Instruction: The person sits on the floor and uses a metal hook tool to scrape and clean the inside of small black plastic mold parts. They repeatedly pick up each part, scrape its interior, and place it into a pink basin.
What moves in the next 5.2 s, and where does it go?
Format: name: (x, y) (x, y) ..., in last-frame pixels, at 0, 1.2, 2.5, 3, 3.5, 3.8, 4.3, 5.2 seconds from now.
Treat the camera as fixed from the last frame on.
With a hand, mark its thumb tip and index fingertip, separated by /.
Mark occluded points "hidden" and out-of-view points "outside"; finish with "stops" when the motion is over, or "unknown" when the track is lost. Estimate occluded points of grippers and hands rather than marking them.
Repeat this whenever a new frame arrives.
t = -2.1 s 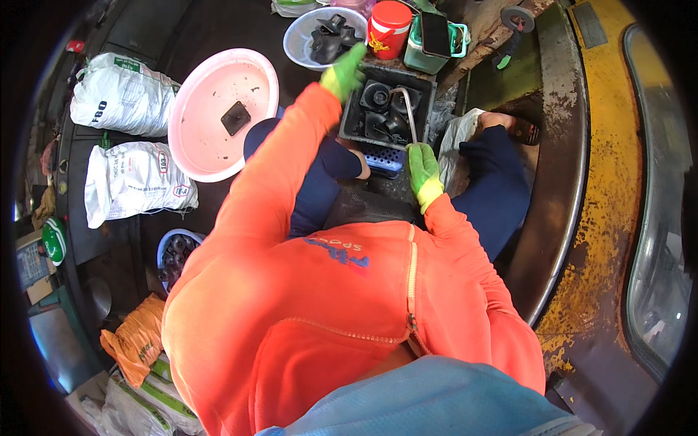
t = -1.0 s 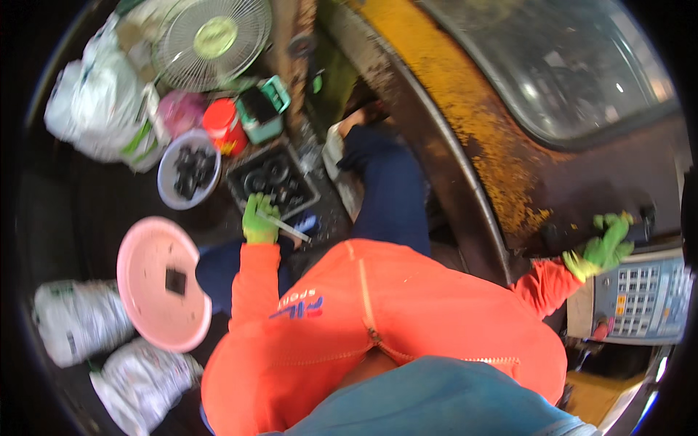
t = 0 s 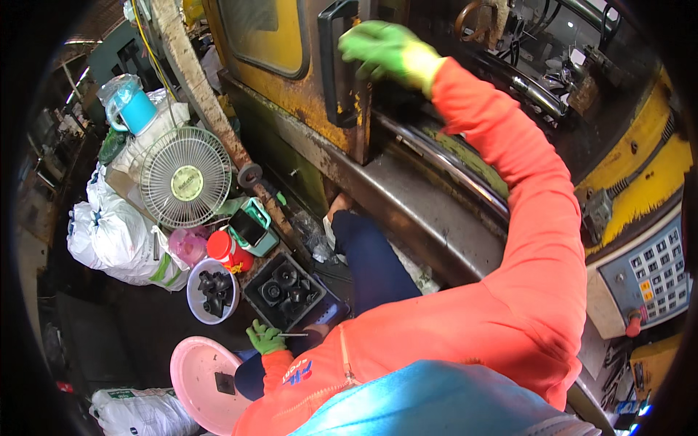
bent metal hook tool: (291, 335) (299, 297) (206, 398) (270, 314) (299, 329) (301, 331) (294, 337) (296, 342)
yellow sliding machine door with window: (281, 54) (292, 69) (263, 46) (267, 92) (343, 66) (360, 62) stops
black plastic molded part: hidden outside (242, 398) (241, 393) stops
left hand: (246, 330)/(253, 321) (257, 260)/(269, 249) (221, 401)/(214, 397) (229, 320)/(230, 310) (274, 321)/(279, 315) (276, 324)/(281, 318) (271, 329)/(276, 325) (274, 329)/(280, 331)
right hand: (353, 42)/(357, 40) (510, 18)/(512, 13) (319, 83)/(327, 75) (369, 168)/(381, 151) (454, 87)/(479, 70) (487, 110)/(503, 87) (491, 116)/(506, 92) (491, 117)/(504, 93)

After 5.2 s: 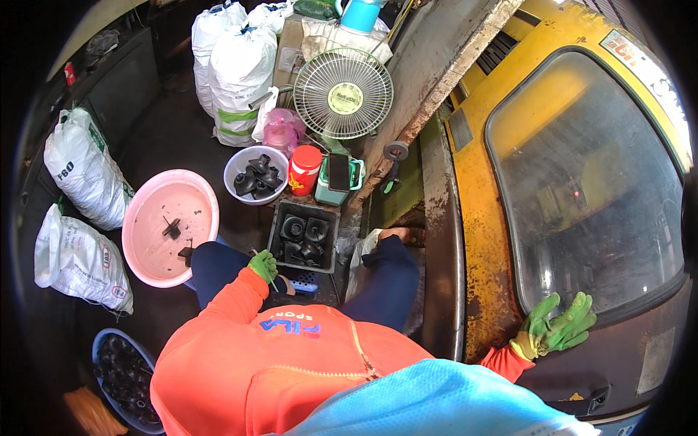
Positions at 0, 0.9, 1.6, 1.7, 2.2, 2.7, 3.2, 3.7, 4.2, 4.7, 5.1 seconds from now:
bent metal hook tool: (267, 275) (258, 258) (258, 262) (257, 263) (291, 255) (384, 249) (351, 243) (296, 254) (293, 255) (301, 236) (312, 238)
black plastic molded part: (290, 251) (290, 251) (290, 251) (290, 251) (290, 251) (290, 251) (308, 248) (277, 250) stops
left hand: (265, 249)/(268, 255) (267, 254)/(269, 260) (265, 257)/(266, 264) (265, 257)/(266, 263) (286, 243)/(300, 238) (299, 240)/(296, 234) (310, 247)/(312, 246) (268, 250)/(267, 250) (285, 261)/(279, 237) stops
right hand: (564, 296)/(584, 292) (563, 296)/(582, 291) (562, 299)/(582, 294) (563, 299)/(581, 295) (478, 272)/(492, 258) (375, 260)/(370, 261) (353, 259)/(346, 264) (307, 269)/(306, 275) (302, 270)/(304, 275) (305, 268)/(305, 267) (304, 269)/(304, 267)

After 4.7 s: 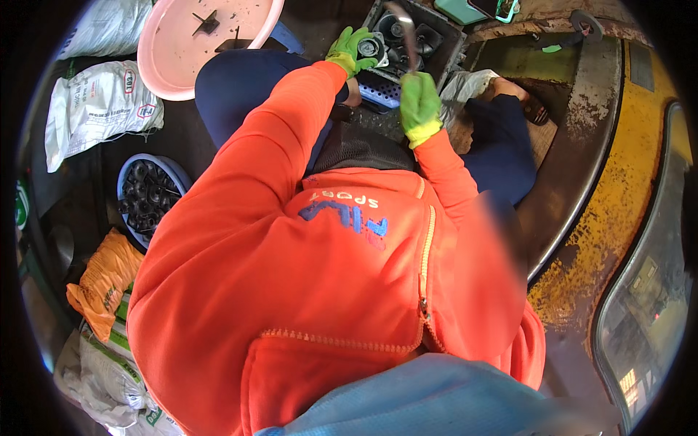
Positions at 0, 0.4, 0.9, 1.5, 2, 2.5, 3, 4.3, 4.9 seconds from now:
bent metal hook tool: (410, 44) (425, 51) (383, 70) (384, 72) (399, 56) (380, 73) (376, 74) (475, 69) (389, 62)
black plastic molded part: (371, 48) (370, 48) (369, 48) (370, 51) (369, 50) (368, 51) (366, 52) outside hidden
black plastic molded part: (392, 27) (392, 27) (392, 27) (392, 27) (392, 27) (392, 27) (392, 27) (404, 27) (366, 53)
left hand: (368, 63)/(370, 36) (368, 64)/(370, 35) (369, 65)/(371, 35) (367, 65)/(370, 35) (368, 66)/(371, 36) (368, 68)/(371, 37) (363, 67)/(367, 38) (403, 30)/(404, 22) (370, 61)/(363, 46)
right hand: (404, 86)/(402, 83) (400, 86)/(400, 83) (393, 88)/(396, 93) (398, 89)/(400, 94) (404, 88)/(402, 90) (392, 89)/(393, 94) (388, 91)/(387, 97) (466, 97)/(454, 107) (398, 91)/(393, 96)

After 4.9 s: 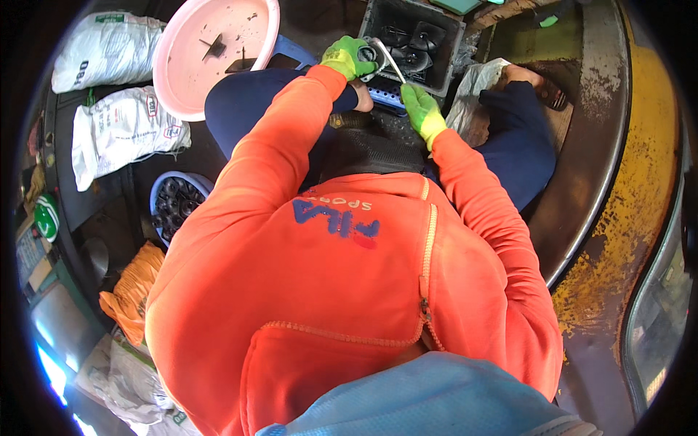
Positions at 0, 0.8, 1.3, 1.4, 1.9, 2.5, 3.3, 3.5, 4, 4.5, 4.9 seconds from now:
bent metal hook tool: (392, 62) (401, 56) (386, 58) (397, 53) (384, 71) (387, 73) (394, 54) (391, 69) (392, 58) (388, 67) (422, 49)
left hand: (373, 64)/(364, 50) (374, 71)/(371, 44) (374, 66)/(372, 44) (374, 68)/(371, 45) (373, 69)/(370, 41) (376, 68)/(371, 41) (375, 70)/(370, 39) (374, 68)/(370, 40) (373, 67)/(370, 41) (376, 69)/(374, 44) (380, 67)/(373, 38)
right hand: (405, 90)/(402, 96) (402, 87)/(403, 91) (399, 86)/(399, 90) (399, 85)/(398, 87) (395, 90)/(398, 97) (395, 90)/(396, 97) (407, 87)/(407, 88) (406, 87)/(410, 94) (402, 86)/(403, 88) (406, 88)/(409, 93) (435, 86)/(430, 90)

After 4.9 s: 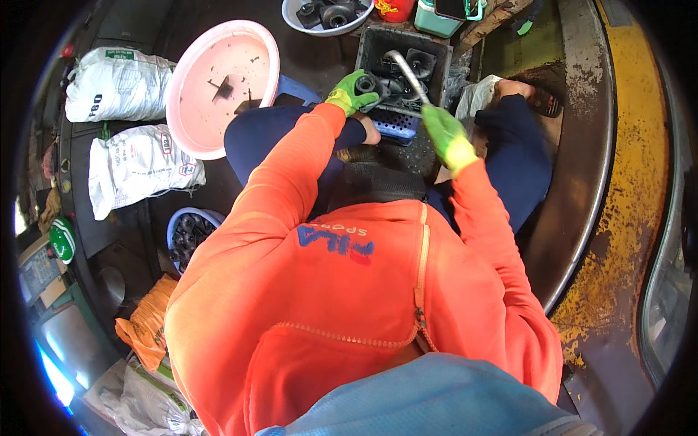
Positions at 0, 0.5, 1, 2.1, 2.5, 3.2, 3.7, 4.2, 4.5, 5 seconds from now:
bent metal hook tool: (411, 78) (500, 84) (477, 80) (379, 96) (381, 94) (383, 96) (401, 80) (383, 98) (385, 107) (411, 76)
black plastic molded part: (369, 86) (343, 16) (343, 16) hidden hidden hidden hidden hidden hidden hidden
black plastic molded part: hidden (386, 91) (393, 89) (365, 88) stops
left hand: (377, 100)/(368, 72) (389, 47)/(385, 43) (399, 104)/(391, 98) (376, 103)/(365, 72) (379, 96)/(369, 72) stops
right hand: (427, 112)/(424, 116) (493, 117)/(477, 125) (476, 110)/(462, 122) (391, 113)/(395, 120) (396, 113)/(397, 114) (397, 113)/(401, 119) (403, 110)/(399, 116) (395, 118)/(397, 124) (396, 123)/(401, 127) (409, 111)/(405, 119)

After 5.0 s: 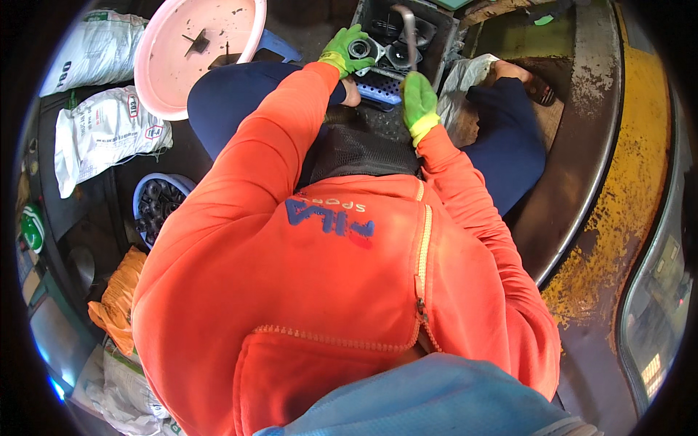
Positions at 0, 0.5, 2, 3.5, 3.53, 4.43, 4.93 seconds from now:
bent metal hook tool: (411, 41) (374, 72) (497, 58) (445, 43) (443, 40) (428, 50) (378, 61)
black plastic molded part: (362, 49) (362, 51) outside hidden hidden hidden hidden
black plastic molded part: (421, 32) (421, 32) (421, 32) (401, 45) (399, 45) (363, 50) (363, 49)
left hand: (369, 63)/(367, 36) (369, 64)/(367, 35) outside (401, 67)/(394, 26) (401, 66)/(395, 26) (368, 62)/(364, 35) (367, 62)/(365, 36)
right hand: (404, 78)/(397, 85) (382, 92)/(382, 101) (488, 89)/(476, 106) (416, 58)/(420, 49) (414, 57)/(418, 49) (396, 85)/(395, 87) (391, 84)/(392, 88)

